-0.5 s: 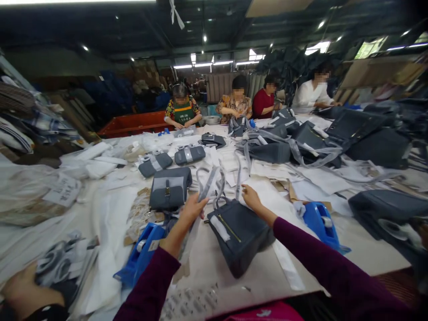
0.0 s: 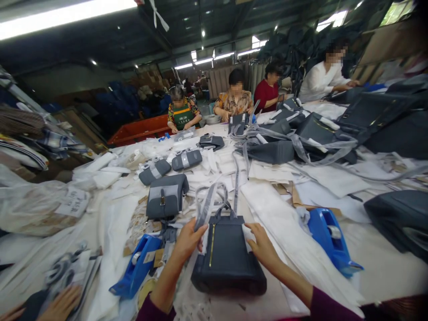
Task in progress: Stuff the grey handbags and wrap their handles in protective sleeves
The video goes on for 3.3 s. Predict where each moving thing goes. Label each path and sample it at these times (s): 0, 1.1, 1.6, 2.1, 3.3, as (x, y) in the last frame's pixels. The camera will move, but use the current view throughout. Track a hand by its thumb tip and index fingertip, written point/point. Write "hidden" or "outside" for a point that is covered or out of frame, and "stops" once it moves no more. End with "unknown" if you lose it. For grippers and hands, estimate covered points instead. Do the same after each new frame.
grey handbag with gold zipper and straps: (228, 256) (231, 252) (228, 247) (228, 246) (229, 257)
left hand: (210, 225)/(206, 228) (198, 209)/(198, 206) (172, 200)/(171, 195) (202, 218)/(203, 212) (216, 269)/(222, 269)
right hand: (247, 239)/(243, 226) (220, 183)/(215, 187) (274, 194)/(270, 191) (265, 190)/(260, 186) (210, 222)/(208, 223)

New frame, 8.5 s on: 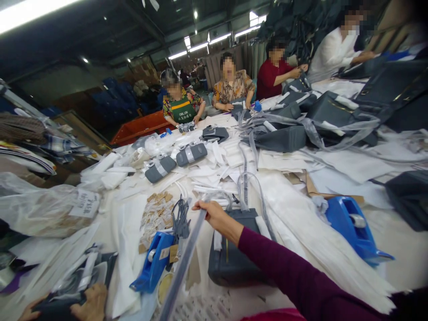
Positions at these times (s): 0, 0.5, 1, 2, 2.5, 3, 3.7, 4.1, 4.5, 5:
grey handbag with gold zipper and straps: (237, 251) (245, 248) (245, 246) (242, 238) (246, 239) (243, 248) stops
white protective sheet: hidden hidden hidden (296, 163) (273, 156) (225, 221) (238, 230) stops
right hand: (196, 200)/(195, 208) (254, 203)/(254, 199) unknown

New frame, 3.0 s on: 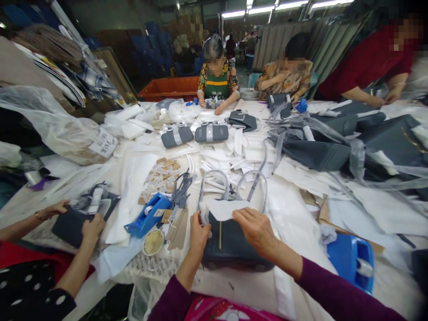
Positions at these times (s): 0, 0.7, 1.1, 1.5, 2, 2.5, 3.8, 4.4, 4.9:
grey handbag with gold zipper and straps: (233, 239) (236, 245) (235, 242) (235, 242) (235, 242) hidden (246, 264) (240, 257) (238, 245)
white protective sheet: (226, 210) (235, 223) (230, 220) (230, 222) (231, 221) (230, 223) (236, 221) stops
left hand: (209, 225)/(203, 212) (215, 246)/(210, 224) (241, 221)/(246, 215) (241, 222)/(245, 215) (247, 227)/(247, 214) (249, 234)/(248, 219) (245, 200)/(243, 189) (248, 196)/(247, 200) (242, 191)/(243, 202)
right hand: (241, 218)/(235, 219) (221, 245)/(221, 248) (241, 237)/(235, 235) (260, 231)/(257, 226) (259, 231)/(260, 219) unknown

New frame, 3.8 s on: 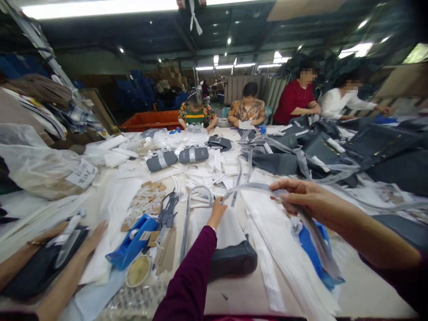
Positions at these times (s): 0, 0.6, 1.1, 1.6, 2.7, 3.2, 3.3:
grey handbag with gold zipper and straps: (226, 247) (224, 247) (224, 246) (220, 231) (237, 240) stops
left hand: (226, 206)/(224, 198) (229, 202)/(229, 206) (223, 198)/(226, 208) unknown
right hand: (279, 197)/(270, 188) (278, 149)/(283, 153) unknown

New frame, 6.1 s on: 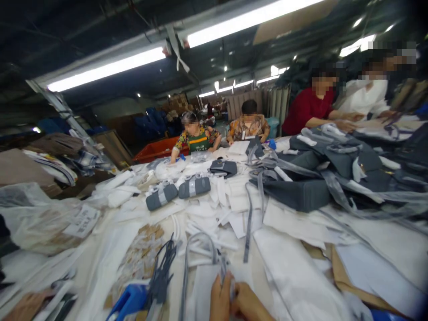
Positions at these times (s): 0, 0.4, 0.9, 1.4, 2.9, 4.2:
grey handbag with gold zipper and straps: (217, 301) outside outside outside outside outside
left hand: (226, 267)/(230, 271) (229, 268)/(231, 273) (226, 263)/(233, 271) (222, 271)/(223, 277) (233, 296)/(235, 296) (226, 301)/(226, 301)
right hand: (223, 299)/(221, 301) (235, 310)/(229, 298) (230, 302)/(227, 293) (239, 304)/(242, 303) outside outside

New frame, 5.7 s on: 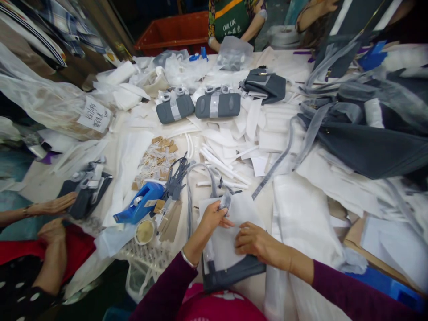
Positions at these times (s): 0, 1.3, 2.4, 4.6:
grey handbag with gold zipper and straps: (231, 250) (214, 250) (214, 265) hidden
small white foam wrap: (231, 236) (236, 249) (235, 238) hidden
left hand: (231, 210)/(228, 210) (237, 233)/(235, 229) (239, 251)/(239, 244) unknown
right hand: (242, 254)/(238, 263) (257, 311)/(248, 284) (237, 256)/(239, 259) (179, 222)/(177, 223)

